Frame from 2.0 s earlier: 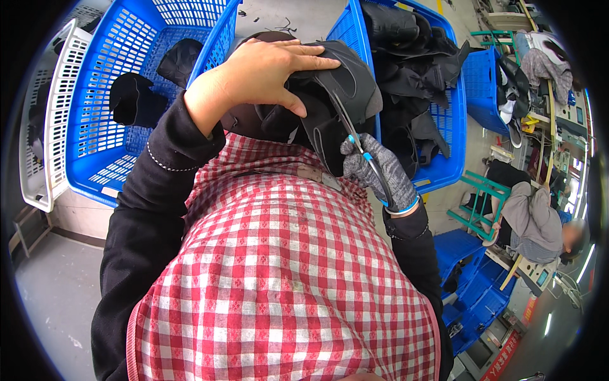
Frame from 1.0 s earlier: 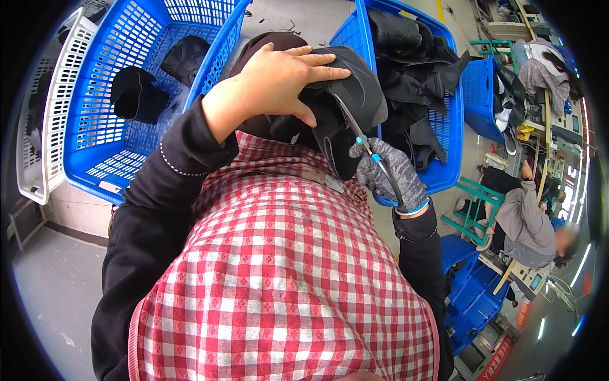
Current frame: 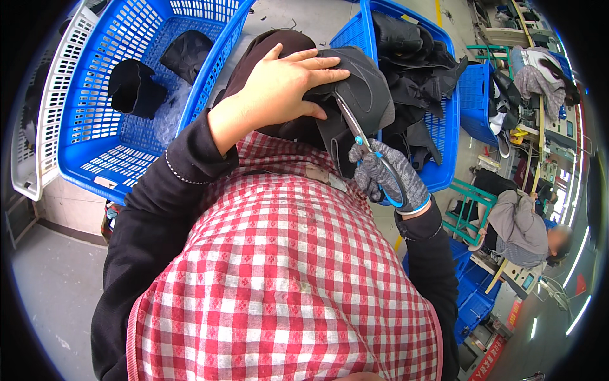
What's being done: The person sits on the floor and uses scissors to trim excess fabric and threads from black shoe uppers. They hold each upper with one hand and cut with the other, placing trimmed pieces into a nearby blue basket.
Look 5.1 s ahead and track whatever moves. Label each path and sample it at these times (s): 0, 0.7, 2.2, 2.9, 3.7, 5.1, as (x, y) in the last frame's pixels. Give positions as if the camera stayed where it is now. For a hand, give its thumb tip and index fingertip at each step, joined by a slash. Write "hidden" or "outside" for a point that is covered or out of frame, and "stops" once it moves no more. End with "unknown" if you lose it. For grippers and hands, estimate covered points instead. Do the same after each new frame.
black shoe upper: (352, 100) (351, 103) (334, 103) (340, 97) (339, 101) (334, 93)
scissors with blue and black handles: (364, 143) (363, 144) (343, 140) (343, 149) (382, 104) (383, 141)
left hand: (317, 111)/(346, 73) (314, 103)/(336, 83) (293, 93)/(314, 85) (294, 92)/(314, 78) (327, 95)/(340, 65) (365, 92)/(339, 66)
right hand: (367, 148)/(353, 154) (365, 152)/(351, 150) (342, 152)/(334, 145) (343, 158)/(337, 142) (358, 116)/(373, 96) (371, 147)/(366, 129)

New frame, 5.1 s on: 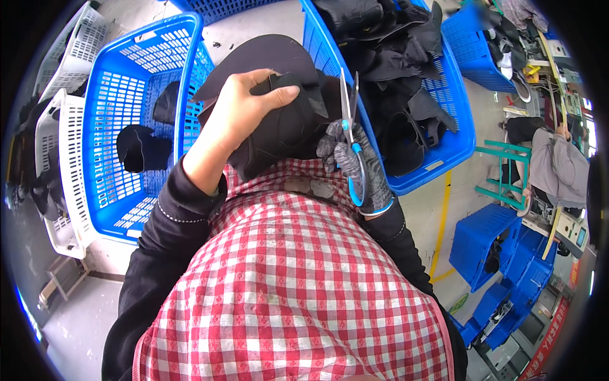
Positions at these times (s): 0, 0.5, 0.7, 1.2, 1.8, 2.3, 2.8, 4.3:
black shoe upper: (276, 107) (266, 109) (271, 110) (277, 109) (279, 106) (297, 122) (300, 123) (284, 111)
scissors with blue and black handles: (350, 133) (339, 143) (338, 143) (334, 150) (349, 141) (555, 231) (464, 129) (330, 117)
left hand: (300, 92)/(276, 76) (288, 112)/(289, 98) (293, 117)/(294, 105) (303, 126)/(304, 112) (284, 124)/(287, 106) (299, 136)/(306, 119) (305, 130)/(314, 116) (306, 148)/(320, 114)
right hand: (336, 146)/(329, 128) (325, 158)/(324, 134) (323, 160)/(324, 137) (323, 168)/(323, 148) (359, 136)/(339, 137) (560, 228)/(563, 206) (468, 126)/(453, 110) (311, 133)/(332, 96)

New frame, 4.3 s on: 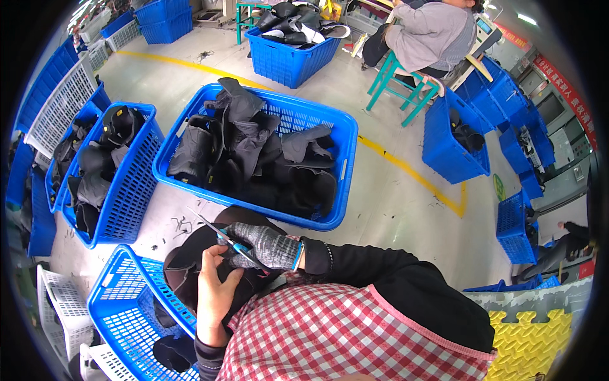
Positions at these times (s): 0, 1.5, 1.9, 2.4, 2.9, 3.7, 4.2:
scissors with blue and black handles: (231, 244) (242, 230) (242, 253) (239, 255) (237, 260) (240, 265) (245, 253)
left hand: (239, 272)/(224, 249) (201, 251)/(193, 245) (196, 252)/(192, 246) (197, 255)/(192, 248) (195, 262)/(189, 255) (195, 268)/(193, 258) (199, 257)/(195, 256)
right hand: (232, 262)/(220, 233) (236, 248)/(231, 237) (241, 262)/(233, 265) (244, 262)/(234, 268) (243, 265)/(236, 273) (240, 269)/(234, 279) (244, 260)/(238, 267)

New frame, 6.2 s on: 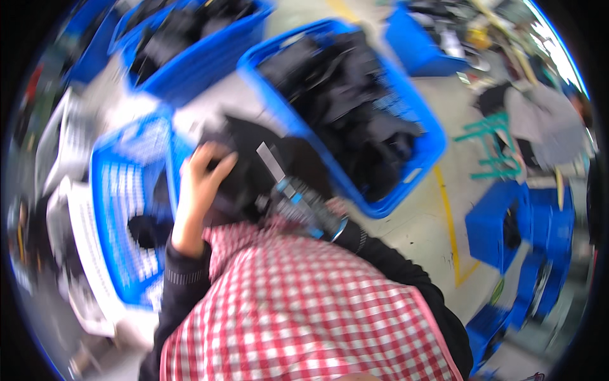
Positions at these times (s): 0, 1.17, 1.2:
left hand: (232, 161)/(226, 158) (247, 162)/(245, 157) (246, 162)/(245, 157)
right hand: (279, 188)/(272, 190) (292, 202)/(282, 188) (293, 201)/(284, 187)

